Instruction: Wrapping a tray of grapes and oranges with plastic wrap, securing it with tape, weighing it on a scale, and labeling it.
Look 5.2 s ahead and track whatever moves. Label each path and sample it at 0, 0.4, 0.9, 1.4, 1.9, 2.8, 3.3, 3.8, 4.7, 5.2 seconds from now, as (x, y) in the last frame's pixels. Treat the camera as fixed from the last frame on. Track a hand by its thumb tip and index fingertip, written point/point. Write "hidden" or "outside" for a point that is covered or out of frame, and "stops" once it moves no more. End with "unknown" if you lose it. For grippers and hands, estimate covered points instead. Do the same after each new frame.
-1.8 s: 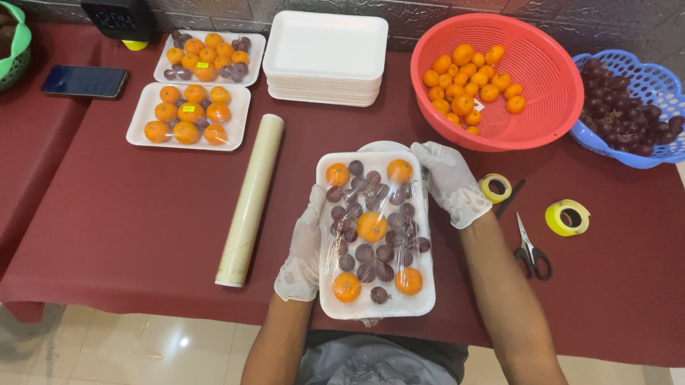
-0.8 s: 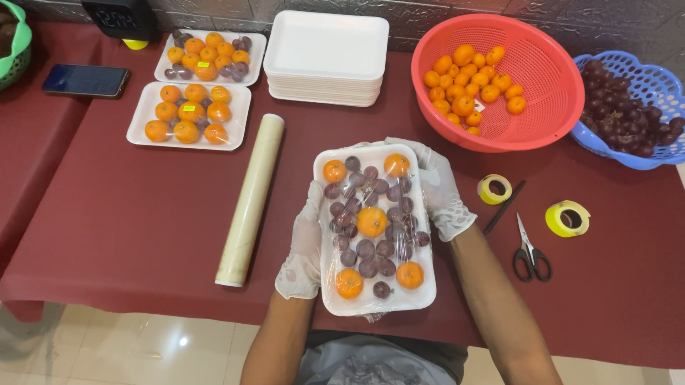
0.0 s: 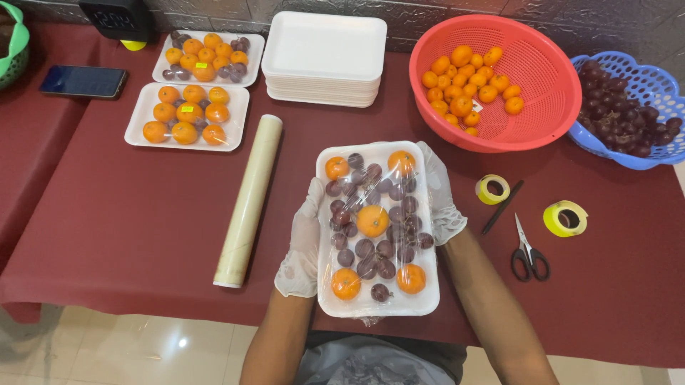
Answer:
plastic-wrapped white tray of grapes and oranges: (376, 228) (375, 223) (376, 220) (369, 217) (368, 217) (363, 206) (359, 204) (355, 201) (357, 199) (361, 201)
left hand: (323, 177)/(372, 181) (321, 173)/(367, 177) (323, 169)/(369, 172) (320, 166)/(361, 170) (332, 155)/(350, 177) (308, 162)/(344, 170) (306, 162)/(335, 172) (296, 162)/(321, 174) (294, 161)/(345, 151) (294, 147)/(336, 157)
right hand: (385, 164)/(392, 145) (387, 165)/(394, 153) (388, 168)/(395, 162) (394, 167)/(401, 168) (387, 177)/(396, 176) (411, 146)/(386, 149) (407, 169)/(405, 181) (398, 159)/(397, 172) (386, 192)/(384, 175) (381, 176)/(395, 173)

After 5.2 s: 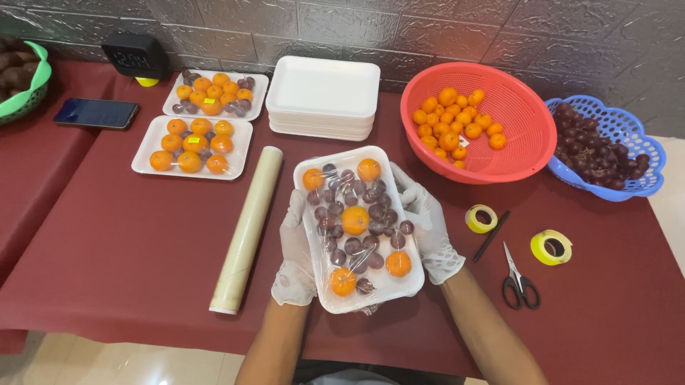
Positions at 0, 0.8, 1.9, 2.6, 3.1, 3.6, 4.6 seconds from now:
plastic-wrapped white tray of grapes and oranges: (358, 228) (358, 228) (353, 224) (349, 222) (348, 221) (344, 216) (379, 214)
left hand: (298, 178)/(335, 187) (299, 192)/(342, 180) (292, 184)/(328, 177) (286, 180)/(316, 183) (284, 192)/(321, 172) (273, 186)/(304, 176) (277, 184)/(313, 193)
right hand: (376, 205)/(389, 203) (384, 212)/(388, 193) (397, 216)/(389, 214) (394, 227)/(401, 195) (399, 225)/(405, 203) (409, 224)/(395, 220) (461, 182)/(428, 190)

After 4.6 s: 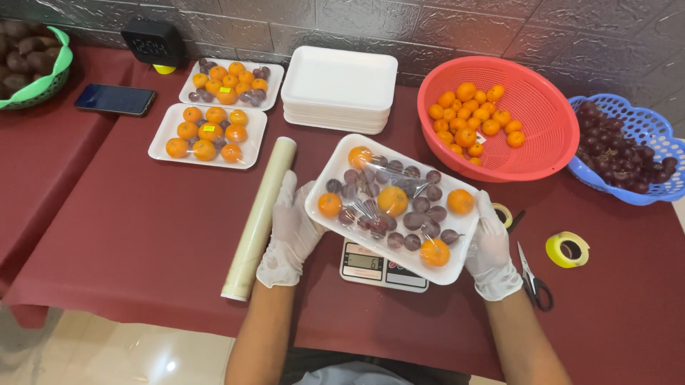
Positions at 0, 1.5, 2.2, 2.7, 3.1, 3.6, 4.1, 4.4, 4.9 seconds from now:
plastic-wrapped white tray of grapes and oranges: (393, 207) (370, 211) (360, 203) stops
left hand: (291, 174)/(326, 185) (298, 200)/(318, 194) (283, 201)/(304, 195) (280, 204)/(299, 197) (286, 203)/(304, 198) (287, 200)/(305, 193) (286, 204)/(305, 198) (283, 208)/(301, 202) (280, 203)/(301, 195)
right hand: (479, 178)/(444, 185) (449, 209)/(449, 222) (453, 206)/(450, 218) (446, 209)/(444, 218) (442, 186)/(431, 189) (430, 180)/(428, 197) (443, 176)/(441, 194) (445, 176)/(438, 191) (438, 168)/(428, 178)

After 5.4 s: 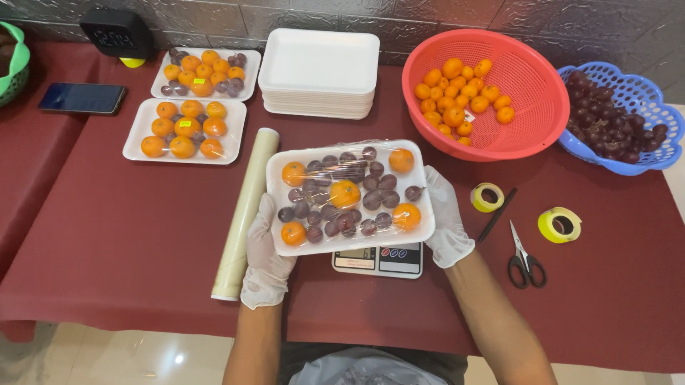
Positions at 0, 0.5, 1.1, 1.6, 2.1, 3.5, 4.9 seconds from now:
plastic-wrapped white tray of grapes and oranges: (349, 197) (353, 197) (350, 196) (354, 199) (349, 195) (344, 189) (331, 187)
left hand: (269, 197)/(289, 190) (277, 194)/(297, 187) (269, 191)/(291, 185) (275, 192)/(296, 186) (269, 192)/(290, 183) (259, 198)/(279, 192) (251, 187)/(275, 179)
right hand: (415, 169)/(412, 172) (418, 175)/(431, 165) (421, 168)/(424, 163) (428, 173)/(425, 172) (426, 180)/(422, 182) (414, 189)/(418, 192) (409, 220)/(397, 197)

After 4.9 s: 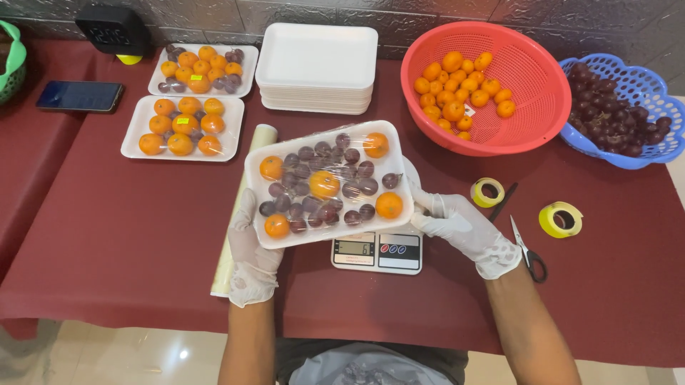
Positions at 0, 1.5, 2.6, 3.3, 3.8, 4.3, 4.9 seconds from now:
left hand: (248, 185)/(273, 177) (255, 187)/(275, 179) (254, 186)/(275, 178) (261, 183)/(283, 178) (268, 183)/(285, 177) (269, 185)/(282, 178) (259, 185)/(276, 177)
right hand: (408, 217)/(395, 194) (408, 207)/(403, 179) (382, 229)/(384, 189) (393, 207)/(397, 191) (402, 202)/(394, 185) (384, 206)/(387, 190) (379, 231)/(384, 208)

